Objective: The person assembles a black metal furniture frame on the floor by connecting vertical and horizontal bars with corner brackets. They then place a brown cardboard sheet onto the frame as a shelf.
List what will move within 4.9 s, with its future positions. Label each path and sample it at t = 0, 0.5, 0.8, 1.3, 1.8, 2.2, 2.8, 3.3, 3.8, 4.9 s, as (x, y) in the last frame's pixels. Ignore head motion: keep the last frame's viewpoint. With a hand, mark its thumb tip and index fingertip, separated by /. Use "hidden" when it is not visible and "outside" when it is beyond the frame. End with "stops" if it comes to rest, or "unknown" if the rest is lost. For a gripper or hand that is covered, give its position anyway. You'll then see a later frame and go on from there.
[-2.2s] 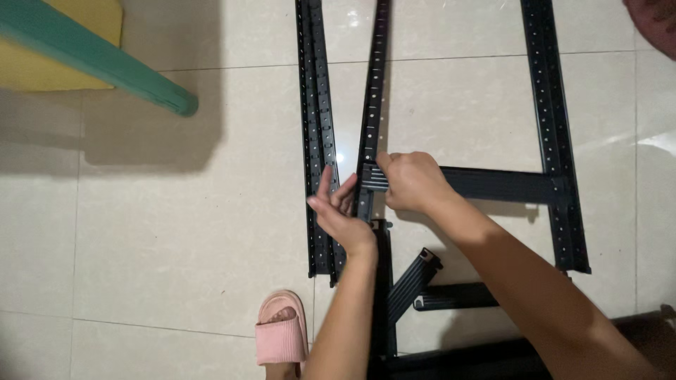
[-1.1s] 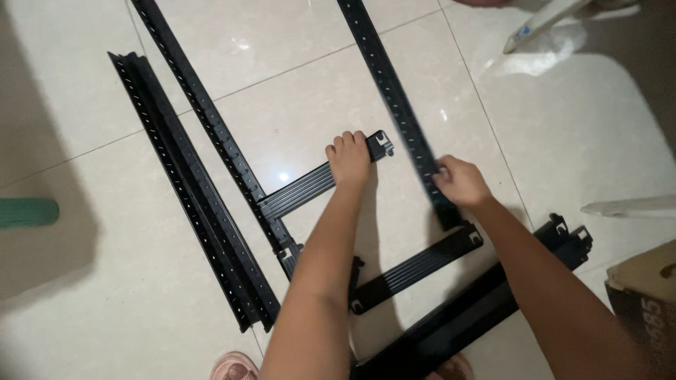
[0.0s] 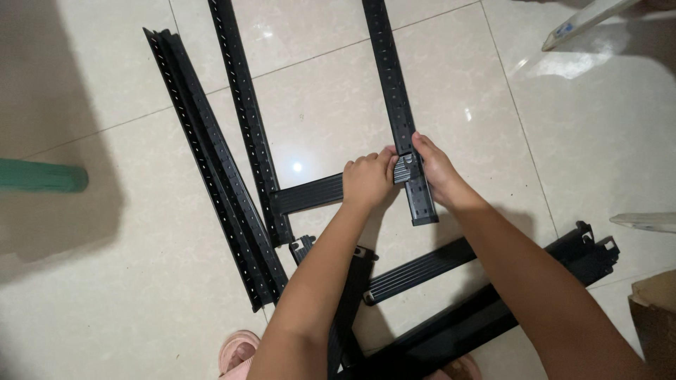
black slotted upright post: (242, 97) (242, 97) (242, 97) (242, 97) (242, 97) (255, 128) (325, 38) outside hidden outside
black slotted upright post: (389, 72) (387, 74) (384, 75) (379, 78) (386, 84) (394, 72) (625, 11) outside outside outside
short black ribbed crossbar: (338, 188) (335, 191) (340, 191) (341, 195) (358, 209) (367, 206) (422, 137) (460, 131) (500, 134) (546, 112)
left hand: (395, 158)/(390, 158) (393, 164)/(387, 164) (395, 163)/(391, 164) (398, 160)/(397, 164) (392, 168)/(386, 180) (274, 178)/(263, 173) (311, 55)/(312, 52) (364, 33)/(337, 11) (421, 2)/outside outside
right hand: (418, 132)/(400, 141) (415, 134)/(398, 142) (411, 128)/(398, 137) (408, 125)/(396, 137) (402, 131)/(395, 142) (416, 124)/(414, 121) (577, 58)/(609, 10) (630, 48)/(652, 15) outside outside

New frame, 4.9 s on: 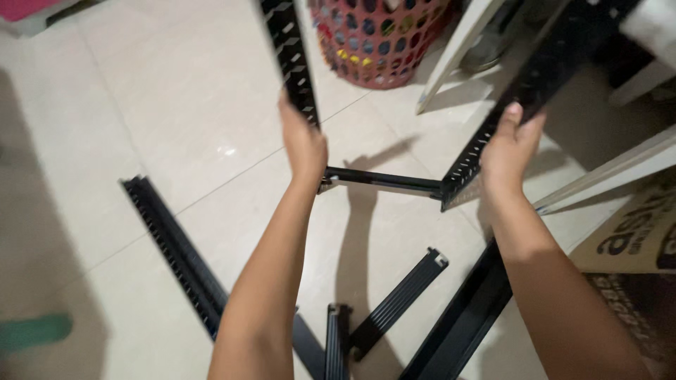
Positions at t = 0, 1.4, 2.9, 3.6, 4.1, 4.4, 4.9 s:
black slotted upright post: (293, 63) (336, 54) stops
black slotted upright post: (539, 79) (533, 40) (520, 62) (519, 66) (524, 73) (505, 74) (448, 145)
short black ribbed crossbar: (383, 180) (388, 128) (388, 137) (385, 140) (391, 137) stops
left hand: (304, 127)/(283, 81) (433, 122)/(442, 108) (425, 156)/(435, 145) (441, 120)/(439, 107) (428, 155)/(417, 131) (394, 176)/(380, 156) (264, 245)/(254, 235)
right hand: (515, 106)/(527, 93) (496, 76)/(476, 92) (500, 77)/(476, 96) (501, 81)/(478, 100) (482, 107)/(493, 108) (431, 143)/(472, 119) (287, 225)/(280, 201)

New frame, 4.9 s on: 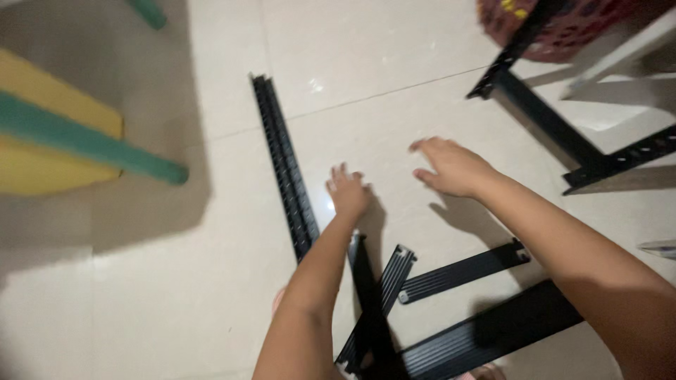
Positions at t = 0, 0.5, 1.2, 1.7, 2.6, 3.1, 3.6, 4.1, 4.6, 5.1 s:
short black ribbed crossbar: (547, 121) (547, 121) (547, 121) (547, 121) (547, 121) (550, 113) (553, 109) (553, 107) (554, 103) (550, 120)
long black shelf beam: (486, 322) (486, 322) (478, 306) (479, 305) (404, 178) (376, 134) (380, 127) (379, 125) (379, 128) (382, 148)
short black ribbed crossbar: (465, 272) (465, 272) (458, 274) (470, 275) (472, 290) stops
left hand: (370, 188)/(361, 176) (408, 267)/(397, 245) (459, 308)/(460, 299) (459, 309)/(460, 298) (467, 137)/(464, 128) (446, 84)/(441, 81) (444, 86)/(435, 87) (434, 88)/(434, 85) (438, 89)/(432, 87) (436, 106)/(434, 101)
right hand: (419, 175)/(416, 148) (408, 243)/(408, 235) (489, 263)/(493, 257) (523, 281)/(509, 271) (467, 137)/(465, 114) (510, 90)/(521, 67) (516, 92)/(519, 58) (513, 94)/(519, 59) (515, 95)/(521, 56) (471, 83)/(479, 61)

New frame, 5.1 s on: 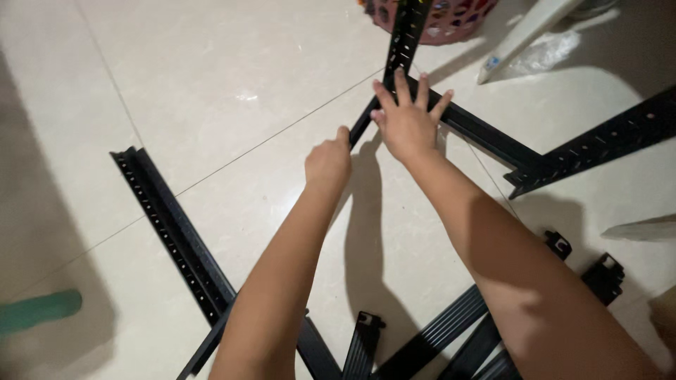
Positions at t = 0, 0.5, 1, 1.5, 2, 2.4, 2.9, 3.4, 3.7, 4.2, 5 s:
long black shelf beam: (296, 216) (278, 254) (279, 275) (308, 260) (299, 254) (298, 249) (294, 255) (308, 250) (311, 246) (312, 242) (307, 254)
black slotted upright post: (201, 248) (201, 248) (201, 248) (201, 248) (240, 267) (202, 316) (113, 262) (130, 251) (122, 255) (118, 261) (136, 252)
left hand: (343, 151)/(340, 143) (255, 311)/(251, 280) (233, 348)/(237, 330) (260, 355)/(258, 332) (245, 308)/(235, 299) (204, 342)/(195, 337) (112, 323)/(113, 310) (111, 341)/(130, 320) (102, 355)/(137, 331) (91, 357)/(135, 329) (112, 336)/(138, 331)
right hand: (375, 115)/(377, 86) (337, 177)/(305, 150) (292, 272)/(265, 249) (281, 318)/(266, 309) (267, 322)/(264, 323) (253, 315)/(244, 313) (244, 327)/(233, 327) (246, 316)/(242, 315) (245, 318)/(242, 318) (250, 313)/(241, 310) (230, 336)/(228, 327)

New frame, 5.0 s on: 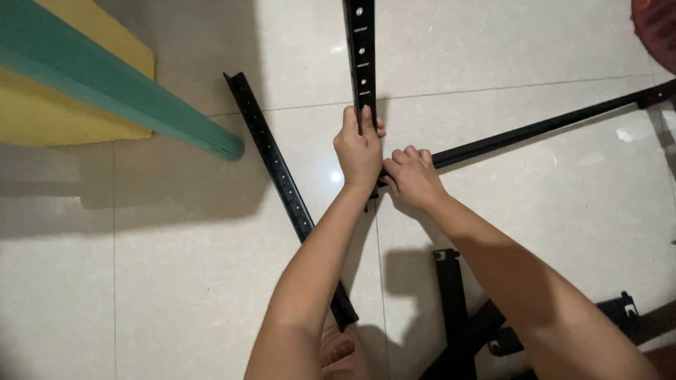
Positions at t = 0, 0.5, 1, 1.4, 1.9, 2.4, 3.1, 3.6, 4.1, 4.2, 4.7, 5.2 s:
long black shelf beam: (512, 136) (506, 135) (509, 138) (510, 139) (509, 141) (513, 137) (519, 118) (525, 127) stops
black slotted upright post: (362, 69) (352, 72) (349, 69) (344, 74) (344, 71) (343, 70) (378, 73) (347, 73) (337, 67) (334, 71) (369, 103) (389, 125)
left hand: (368, 106)/(372, 119) (360, 106)/(364, 120) (358, 101)/(363, 115) (354, 101)/(361, 115) (354, 101)/(361, 113) (351, 97)/(359, 108) (375, 128)/(373, 118) (376, 140)/(327, 112) (373, 150)/(322, 115) (372, 151)/(320, 117) (357, 177)/(350, 136) (388, 184)/(353, 142)
right hand: (386, 180)/(387, 172) (381, 180)/(382, 168) (382, 180)/(376, 162) (382, 182)/(375, 160) (379, 184)/(380, 169) (380, 183)/(382, 168) (395, 187)/(388, 147) (383, 200)/(402, 141) (378, 208)/(403, 144) (379, 208)/(403, 144) (352, 165)/(394, 103) (361, 174)/(399, 120)

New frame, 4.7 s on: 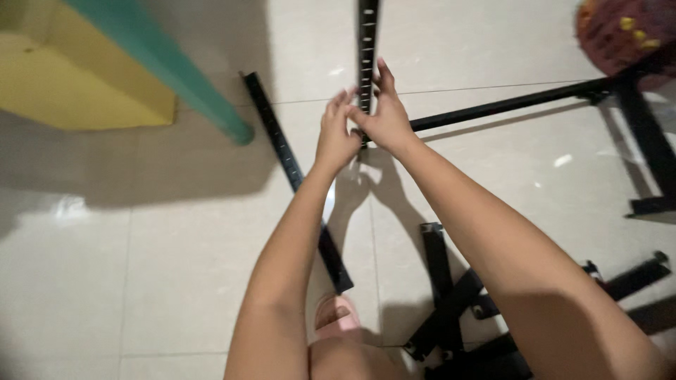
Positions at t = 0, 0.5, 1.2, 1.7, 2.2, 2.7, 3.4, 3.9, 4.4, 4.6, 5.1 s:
black slotted upright post: (367, 53) (381, 76) (398, 75) (393, 55) (392, 30) (386, 24) (383, 23) (384, 24) (380, 39) stops
black slotted upright post: (296, 179) (296, 179) (296, 179) (296, 179) (296, 179) (296, 179) (296, 179) (296, 179) (296, 179) (307, 172) (311, 186)
short black ribbed crossbar: (439, 283) (439, 283) (437, 280) (363, 199) (389, 207) (392, 203) (392, 202) (386, 206) (383, 193) (383, 189) (374, 177)
left hand: (354, 130)/(350, 93) (380, 135)/(352, 97) (390, 111)/(381, 95) (383, 108)/(383, 100) (384, 100)/(383, 89) (383, 94)/(383, 74) (381, 95)/(378, 73) (378, 98)/(376, 76) (378, 110)/(365, 94) (314, 150)/(306, 149) (313, 182)/(303, 178)
right hand: (351, 111)/(385, 62) (358, 124)/(390, 79) (423, 246)/(427, 239) (388, 168)/(388, 165) (378, 196)/(395, 171) (381, 158)/(389, 140) (381, 161)/(386, 128) (375, 164)/(385, 128) (382, 190)/(385, 155) (381, 185)/(385, 150) (362, 173)/(368, 159)

